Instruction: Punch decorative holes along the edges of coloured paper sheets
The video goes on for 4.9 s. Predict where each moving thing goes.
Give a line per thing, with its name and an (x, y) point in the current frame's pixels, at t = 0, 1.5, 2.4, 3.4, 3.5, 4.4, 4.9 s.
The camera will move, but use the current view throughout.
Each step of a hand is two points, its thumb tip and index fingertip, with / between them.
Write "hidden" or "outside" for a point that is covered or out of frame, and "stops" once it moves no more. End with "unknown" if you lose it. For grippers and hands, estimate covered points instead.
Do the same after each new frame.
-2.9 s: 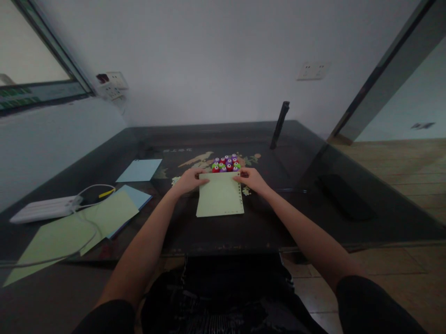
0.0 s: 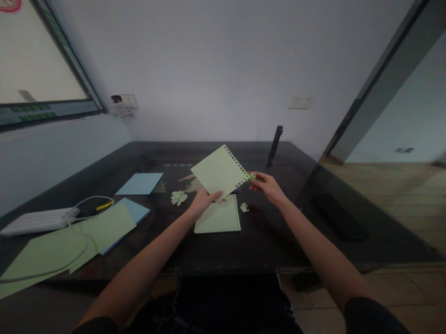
light green perforated paper sheet: (220, 172) (229, 175) (230, 176) (232, 178) stops
small green craft punch: (252, 177) (247, 195) stops
left hand: (223, 192)/(223, 190) (233, 198)/(232, 201) (234, 200)/(232, 201) (235, 202)/(235, 198) stops
right hand: (249, 181)/(248, 175) (246, 199)/(247, 194) stops

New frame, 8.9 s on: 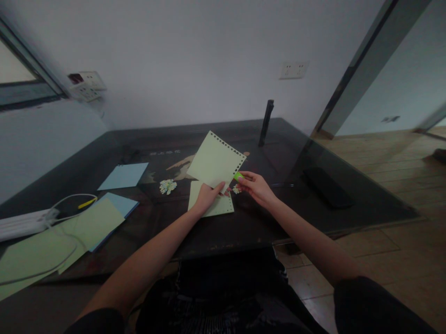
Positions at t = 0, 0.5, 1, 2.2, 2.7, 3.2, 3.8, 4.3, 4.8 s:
light green perforated paper sheet: (216, 161) (215, 160) (216, 159) (207, 158) (209, 155) (217, 158) (235, 163) (241, 164) (269, 175)
small green craft punch: (238, 176) (242, 175) (240, 177) (247, 172) (251, 156) (250, 157) hidden hidden (248, 159)
left hand: (225, 183)/(227, 183) (224, 182)/(225, 184) (224, 182)/(226, 186) (219, 178)/(221, 179) (218, 177)/(220, 183) (222, 179)/(223, 185) (230, 186)/(228, 192) (226, 182)/(226, 182) (248, 186)/(250, 185)
right hand: (238, 179)/(237, 175) (244, 170)/(241, 176) (241, 175)/(241, 179) (245, 173)/(246, 169) (250, 160)/(251, 156) (246, 160)/(247, 154) (252, 165)/(252, 165) (256, 166)/(256, 166) (282, 177)/(282, 175)

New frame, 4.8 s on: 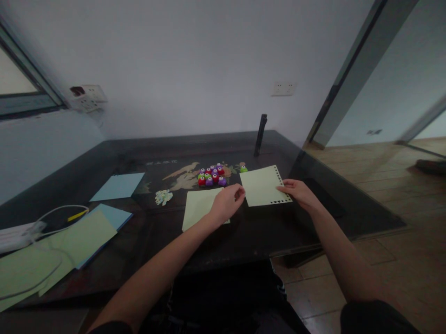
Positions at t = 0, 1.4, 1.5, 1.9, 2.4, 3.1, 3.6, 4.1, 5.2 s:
light green perforated paper sheet: (264, 186) (266, 198) (265, 200) stops
light green perforated paper sheet: (206, 208) (206, 208) (206, 208) (206, 208) (206, 208) (206, 208) (205, 205) (205, 198) (213, 181)
left hand: (244, 197)/(245, 195) (251, 214)/(256, 206) (246, 207)/(251, 200) (202, 190)/(206, 186) (201, 201)/(200, 189) (201, 201)/(199, 190) (197, 192)/(195, 188) (194, 183)/(193, 178) (201, 184)/(202, 183)
right hand: (276, 188)/(276, 186) (275, 194)/(273, 190) (274, 189)/(271, 186) (220, 191)/(219, 188) (216, 201)/(217, 188) (217, 200)/(218, 188) (220, 190)/(222, 189) (218, 190)/(218, 190) (224, 187)/(224, 186)

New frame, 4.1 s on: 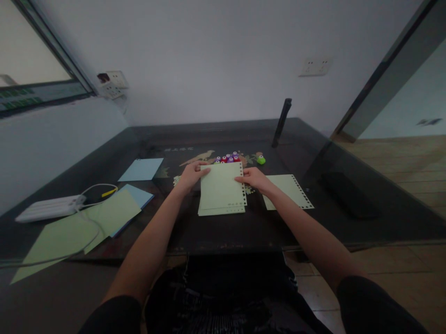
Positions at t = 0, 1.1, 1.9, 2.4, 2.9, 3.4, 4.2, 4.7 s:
light green perforated paper sheet: (222, 185) (232, 168) (250, 149) (261, 148) (265, 153) (265, 151) (269, 148) (267, 147)
small purple craft punch: (225, 170) (225, 170) (225, 170) (231, 172) (238, 174) (247, 177) stops
left hand: (211, 170)/(209, 166) (218, 171)/(218, 171) (215, 171)/(216, 175) (224, 172)/(225, 166) (227, 168)/(226, 164) (252, 181)/(251, 175) (252, 182)/(248, 171) (251, 179)/(249, 174)
right hand: (235, 179)/(234, 178) (241, 176)/(240, 175) (254, 161)/(255, 160) (264, 160)/(265, 161) (269, 163)/(268, 164) (268, 164)/(268, 161) (266, 166)/(266, 161) (263, 166)/(264, 162)

